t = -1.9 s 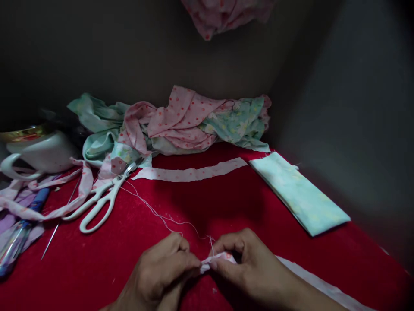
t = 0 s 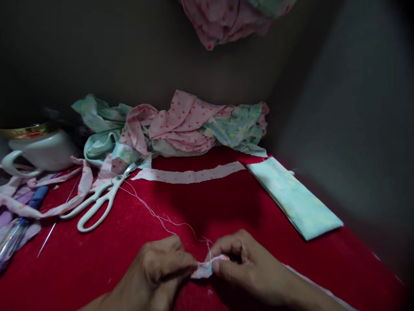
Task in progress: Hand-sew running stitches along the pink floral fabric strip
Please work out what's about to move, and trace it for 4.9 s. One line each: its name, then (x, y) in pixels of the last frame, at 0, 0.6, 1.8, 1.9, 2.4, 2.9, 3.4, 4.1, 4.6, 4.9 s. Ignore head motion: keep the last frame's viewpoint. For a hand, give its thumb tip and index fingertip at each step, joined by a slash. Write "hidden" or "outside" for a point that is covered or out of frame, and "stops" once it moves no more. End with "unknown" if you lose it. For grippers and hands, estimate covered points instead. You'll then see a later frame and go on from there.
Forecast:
pink floral fabric strip: (219, 259) (216, 259) (222, 257) (219, 256) (225, 266) (224, 266) (226, 266) (225, 267) (225, 267) (223, 260)
needle with white thread: (162, 222) (162, 221) (155, 219) (156, 215) (166, 224) (194, 249) (174, 214) (151, 217) (185, 234) (159, 219)
left hand: (191, 265)/(202, 287) (195, 265)/(206, 285) (210, 254)/(212, 271) (208, 242)/(207, 260) (101, 159)/(98, 159) (191, 241)/(195, 249) (149, 178)/(147, 187) (203, 262)/(186, 280) (175, 195)/(153, 210) (208, 273)/(196, 288)
right hand: (216, 267)/(204, 278) (212, 268)/(202, 281) (203, 266)/(214, 279) (205, 265)/(209, 279) (217, 279)/(205, 291) (218, 280)/(211, 294) (215, 282)/(207, 290) (214, 282)/(206, 291) (211, 283)/(199, 289) (208, 268)/(200, 276)

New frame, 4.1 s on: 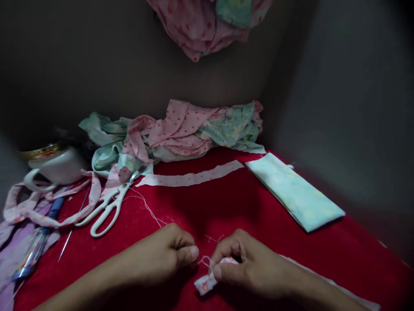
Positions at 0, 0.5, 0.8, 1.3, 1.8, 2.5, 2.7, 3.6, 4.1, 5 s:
pink floral fabric strip: (226, 261) (226, 261) (223, 254) (212, 260) (213, 256) (213, 257) (213, 256) stops
needle with white thread: (155, 219) (186, 233) (162, 220) stops
left hand: (204, 256)/(189, 274) (174, 197)/(155, 212) (209, 266)/(199, 281) (201, 264)/(189, 278) (204, 261)/(192, 276) (197, 259)/(190, 274) (194, 246)/(203, 240) (194, 258)/(193, 285) (195, 256)/(195, 282) (200, 256)/(208, 274)
right hand: (215, 274)/(209, 283) (212, 275)/(202, 282) (209, 262)/(202, 270) (218, 254)/(213, 266) (219, 252)/(216, 265) (222, 257)/(214, 265) (222, 256)/(214, 264) (222, 257)/(215, 263) (221, 258)/(215, 264) (224, 260)/(213, 263)

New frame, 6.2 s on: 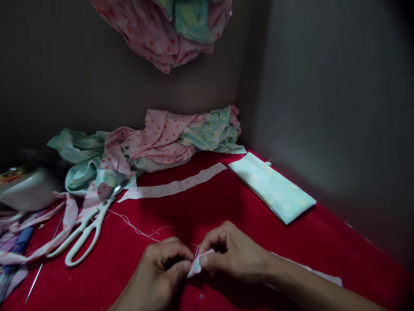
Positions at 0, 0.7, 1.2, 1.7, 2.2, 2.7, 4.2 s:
pink floral fabric strip: (199, 262) (209, 253) (198, 269) (216, 275) (214, 277) (217, 278) (192, 296)
needle with white thread: (148, 235) (149, 234) (175, 253) (162, 250) (193, 269) (159, 245) (150, 233)
left hand: (191, 264)/(197, 275) (202, 266)/(207, 272) (160, 211)/(154, 230) (96, 183)/(98, 179) (188, 259)/(181, 277) (114, 183)/(128, 199) outside
right hand: (199, 264)/(196, 269) (206, 266)/(203, 273) (196, 275)/(197, 283) (215, 297)/(215, 303) (214, 298)/(208, 306) (214, 301)/(204, 304) (205, 296)/(198, 306)

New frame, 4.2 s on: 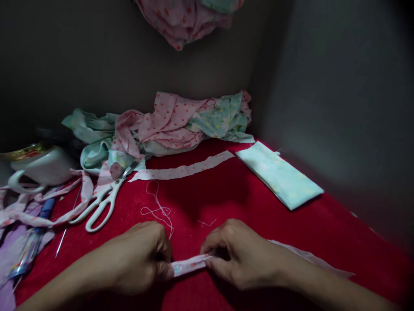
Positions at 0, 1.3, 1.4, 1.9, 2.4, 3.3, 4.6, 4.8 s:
pink floral fabric strip: (199, 261) (223, 251) (217, 250) (215, 243) (210, 242) (198, 248) (199, 246) (207, 244)
left hand: (164, 271)/(151, 281) (186, 260)/(185, 268) (185, 262)/(187, 267) (188, 258)/(187, 265) (190, 243)/(188, 258) (190, 244)/(188, 258) (191, 247)/(191, 258) (196, 246)/(198, 256)
right hand: (211, 262)/(205, 269) (218, 235)/(212, 237) (223, 242)/(215, 240) (224, 237)/(226, 246) (224, 241)/(217, 245) (203, 245)/(208, 253) (214, 244)/(210, 257) (216, 242)/(205, 250)

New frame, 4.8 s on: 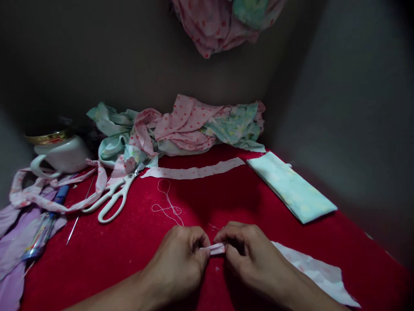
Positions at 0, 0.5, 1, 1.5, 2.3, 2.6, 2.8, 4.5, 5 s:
pink floral fabric strip: (219, 248) (227, 249) (226, 248) (226, 245) (228, 239) stops
left hand: (207, 249)/(208, 259) (213, 251)/(212, 262) (196, 237)/(203, 236) (202, 246)/(207, 262) (196, 250)/(200, 276) (197, 254)/(198, 274) (195, 251)/(196, 274) unknown
right hand: (229, 247)/(217, 254) (221, 252)/(223, 260) (213, 249)/(211, 261) (212, 248)/(210, 259) (220, 247)/(211, 252) stops

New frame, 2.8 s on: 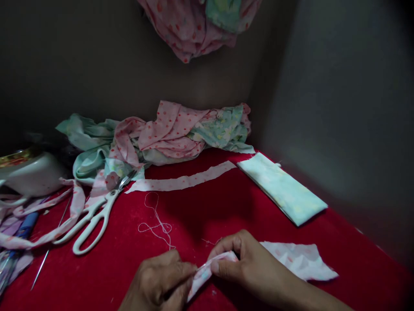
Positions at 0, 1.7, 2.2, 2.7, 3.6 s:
right hand: (215, 269)/(207, 273) (217, 268)/(207, 274) (217, 270)/(206, 277) (218, 272)/(207, 281) (213, 274)/(205, 285)

